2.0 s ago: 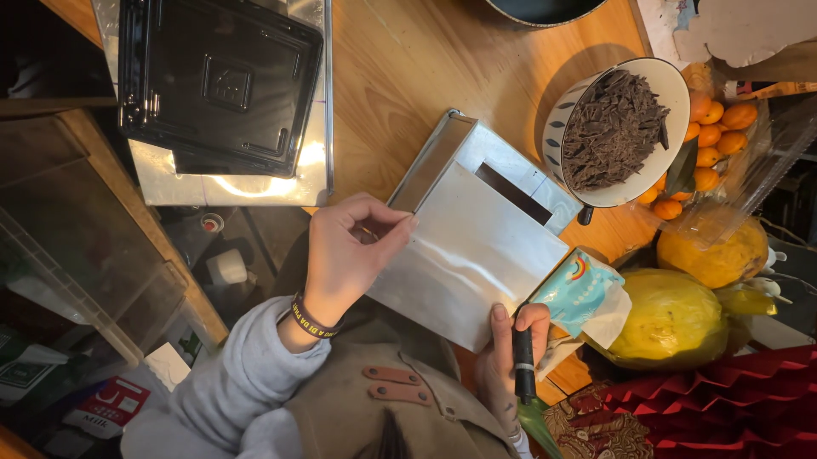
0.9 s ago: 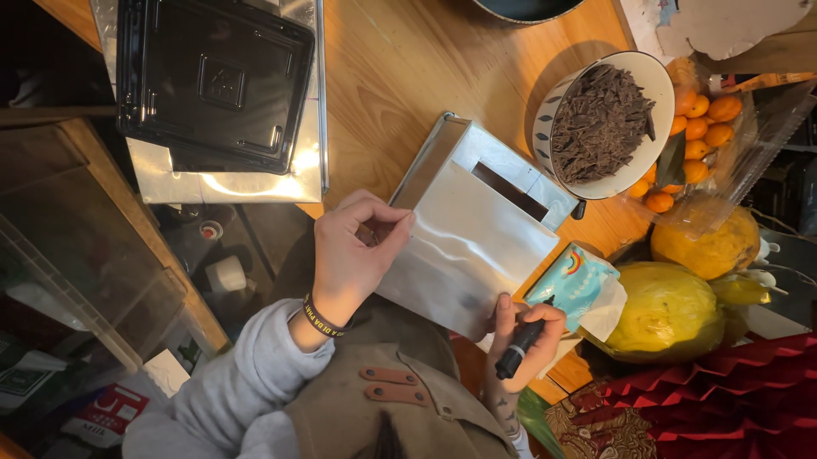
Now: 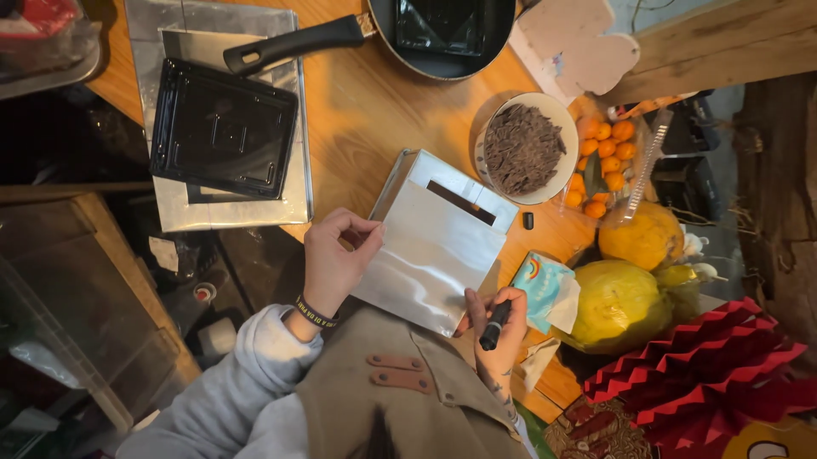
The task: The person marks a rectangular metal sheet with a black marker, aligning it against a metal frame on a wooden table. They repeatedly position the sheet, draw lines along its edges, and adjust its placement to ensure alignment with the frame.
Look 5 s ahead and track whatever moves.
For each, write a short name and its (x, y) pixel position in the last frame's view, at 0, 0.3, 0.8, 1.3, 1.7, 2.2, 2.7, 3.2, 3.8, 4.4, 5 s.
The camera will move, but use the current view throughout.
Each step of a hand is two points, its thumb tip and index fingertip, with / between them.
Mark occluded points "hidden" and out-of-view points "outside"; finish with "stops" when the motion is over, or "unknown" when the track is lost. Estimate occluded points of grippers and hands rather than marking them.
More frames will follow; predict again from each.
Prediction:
flat metal sheet: (430, 259) (429, 256) (430, 257) (426, 257) (427, 257) (430, 258) (430, 257) (430, 257) (432, 259) (436, 258) (530, 275)
black marker: (495, 323) (496, 318) (494, 316) (497, 320) (497, 321) (499, 323) (501, 322) (501, 322) (501, 322) (501, 324) (588, 363)
left hand: (382, 229)/(379, 235) (383, 227)/(380, 234) (381, 229)/(380, 228) (380, 230)/(378, 229) (378, 231)/(376, 229) (346, 231)/(353, 230) (343, 233)/(351, 231) (341, 233)/(348, 230) (336, 224)/(341, 222) (336, 221)/(341, 220) (339, 224)/(349, 222)
right hand: (469, 294)/(495, 303) (471, 292)/(493, 297) (474, 289)/(494, 295) (471, 292)/(493, 297) (466, 301)/(498, 298) (467, 300)/(500, 300) (466, 302)/(497, 301) (467, 300)/(496, 301) (468, 302)/(497, 301) (472, 304)/(503, 300) (560, 334)/(592, 344)

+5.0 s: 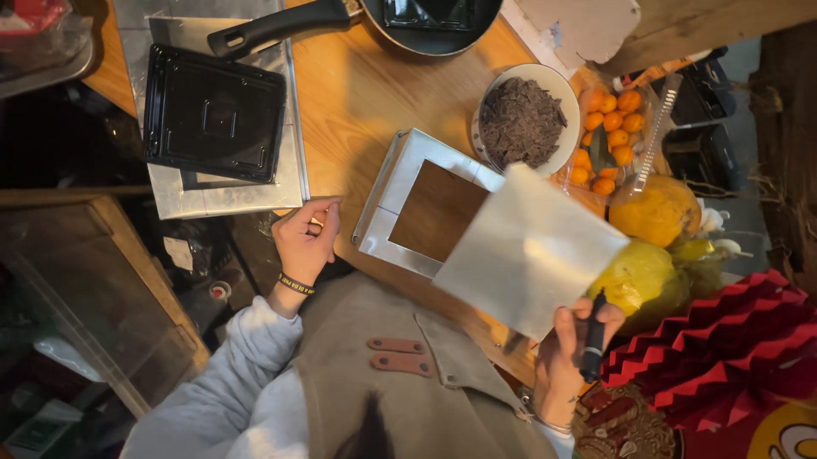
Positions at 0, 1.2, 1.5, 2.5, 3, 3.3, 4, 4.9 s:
flat metal sheet: (530, 250) (589, 245) (574, 248) (552, 274) (556, 274) (557, 276) (555, 279) (565, 277)
black marker: (594, 338) (593, 362) (600, 364) (594, 368) (596, 369) (595, 370) stops
left hand: (332, 205)/(342, 203) (387, 284)/(358, 193) (368, 243)/(359, 206) (359, 238)/(353, 207) (357, 239)/(352, 208) (358, 239)/(353, 208) (360, 241)/(355, 209) (320, 168)/(238, 134)
right hand: (563, 309)/(597, 318) (600, 312)/(615, 343) (589, 311)/(607, 344) (580, 322)/(601, 344) stops

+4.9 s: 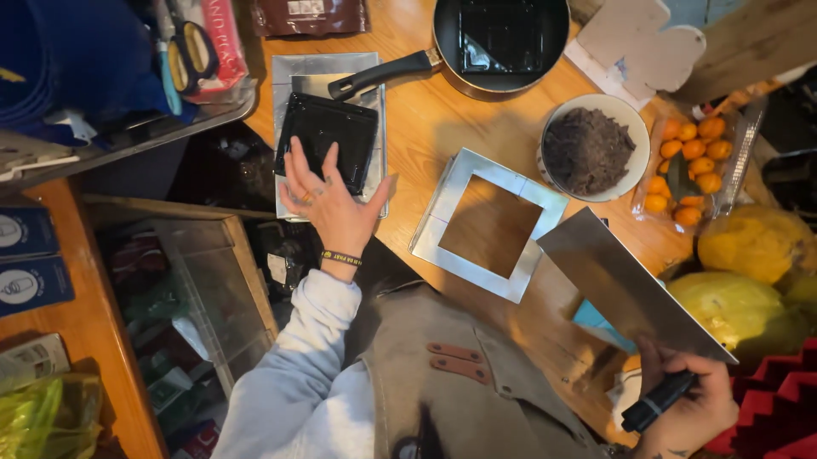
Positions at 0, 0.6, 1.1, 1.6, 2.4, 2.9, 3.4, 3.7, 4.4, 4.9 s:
flat metal sheet: (628, 292) (629, 285) (629, 285) (643, 281) (632, 253) (602, 256) (564, 262) (559, 257) (557, 248) (549, 176)
black marker: (660, 399) (660, 399) (659, 399) (667, 411) (660, 381) (640, 376) (644, 355) (641, 339) (639, 321) (618, 266)
black square plastic tray: (327, 143) (359, 163) (378, 159) (376, 161) (368, 158) (363, 154) stops
left hand: (394, 175)/(336, 147) (405, 196)/(396, 189) (408, 203)/(413, 187) (407, 203)/(413, 187) (428, 200)/(404, 183) (417, 196)/(407, 189) (430, 222)/(423, 202) (439, 233)/(429, 210) (436, 229)/(431, 211) (441, 176)/(447, 163)
right hand: (646, 339)/(669, 366) (643, 339)/(661, 365) (643, 340)/(663, 364) (659, 345)/(674, 377) (648, 322)/(664, 353) (626, 309)/(644, 340) (601, 309)/(631, 334) (601, 300)/(630, 320) (602, 287)/(628, 304) (579, 230)/(609, 250)

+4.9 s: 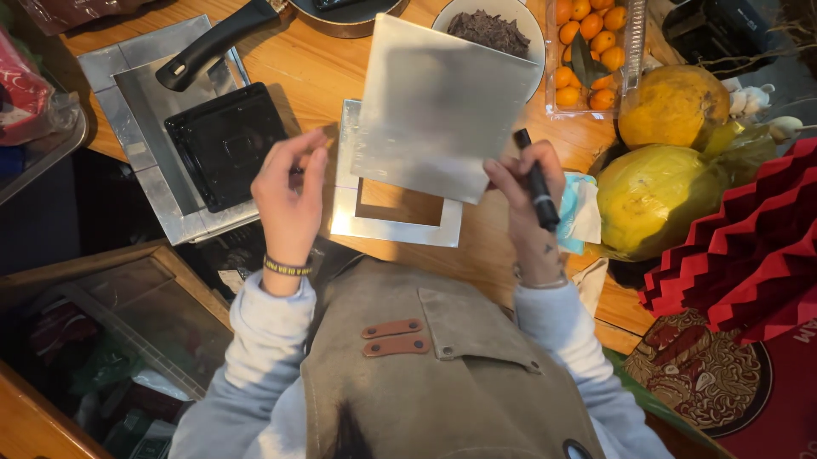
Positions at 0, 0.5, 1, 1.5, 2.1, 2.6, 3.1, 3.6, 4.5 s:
flat metal sheet: (440, 110) (416, 118) (464, 189) (387, 261) (387, 250) stops
black marker: (536, 185) (515, 180) (568, 254) (485, 310) (479, 300) (478, 299) (481, 299) (481, 298) (481, 142)
left hand: (318, 150)/(319, 133) (347, 150)/(341, 130) (312, 171)/(319, 161) (337, 239)/(329, 266) (339, 225)/(332, 255) (340, 225)/(323, 263) stops
right hand: (488, 159)/(524, 171) (471, 156)/(500, 163) (516, 224)/(550, 233) (441, 285)/(471, 294) (440, 277)/(466, 284) (440, 279)/(464, 284) (441, 279)/(467, 284) (442, 279)/(467, 282) (456, 147)/(461, 124)

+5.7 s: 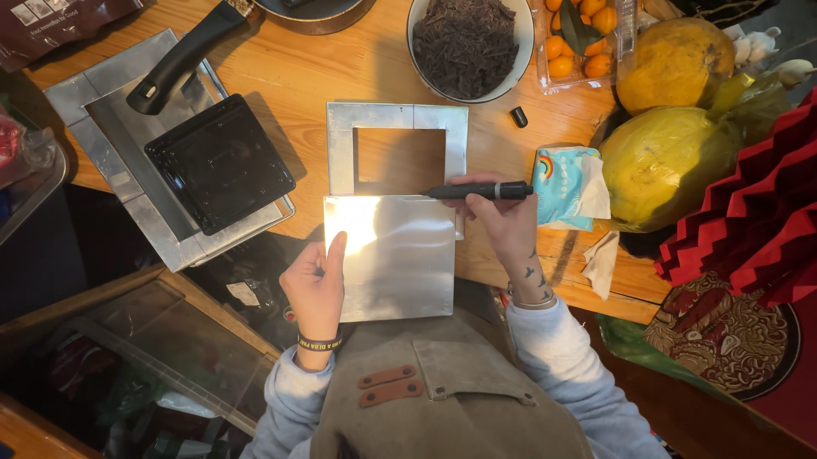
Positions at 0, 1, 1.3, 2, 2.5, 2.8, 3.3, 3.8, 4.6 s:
flat metal sheet: (389, 256) (384, 280) (384, 281) (384, 279) (375, 301) (349, 336) (357, 360) (363, 330) (367, 306)
left hand: (341, 237)/(330, 280) (335, 265)/(327, 299) (334, 265)/(329, 298) (334, 263)/(329, 296) (321, 291)/(314, 302) (276, 363)/(291, 339) (275, 396)/(293, 356) (264, 377)/(282, 336) (286, 353)/(291, 312)
right hand: (464, 196)/(450, 184) (464, 194)/(451, 185) (464, 195)/(452, 184) (465, 193)/(452, 183) (464, 192)/(452, 182) (464, 191)/(452, 180) (468, 194)/(453, 185) (477, 186)/(459, 179) (478, 185)/(458, 175)

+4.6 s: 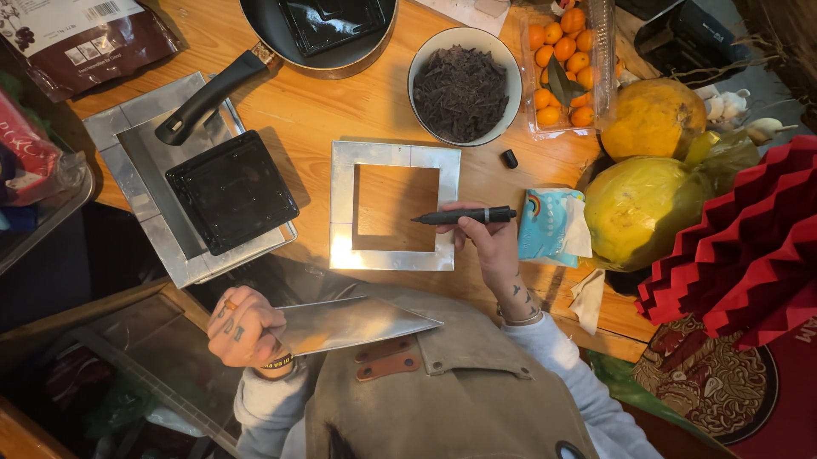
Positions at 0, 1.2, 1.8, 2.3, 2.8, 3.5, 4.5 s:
black marker: (465, 215) (466, 217) (466, 216) (496, 218) (511, 221) (509, 221) (503, 222)
right hand: (460, 217)/(443, 207) (461, 218)/(443, 207) (463, 219)/(444, 208) (495, 221)/(478, 207) (508, 223)/(492, 211) (507, 224)/(492, 211) (502, 224)/(484, 211)

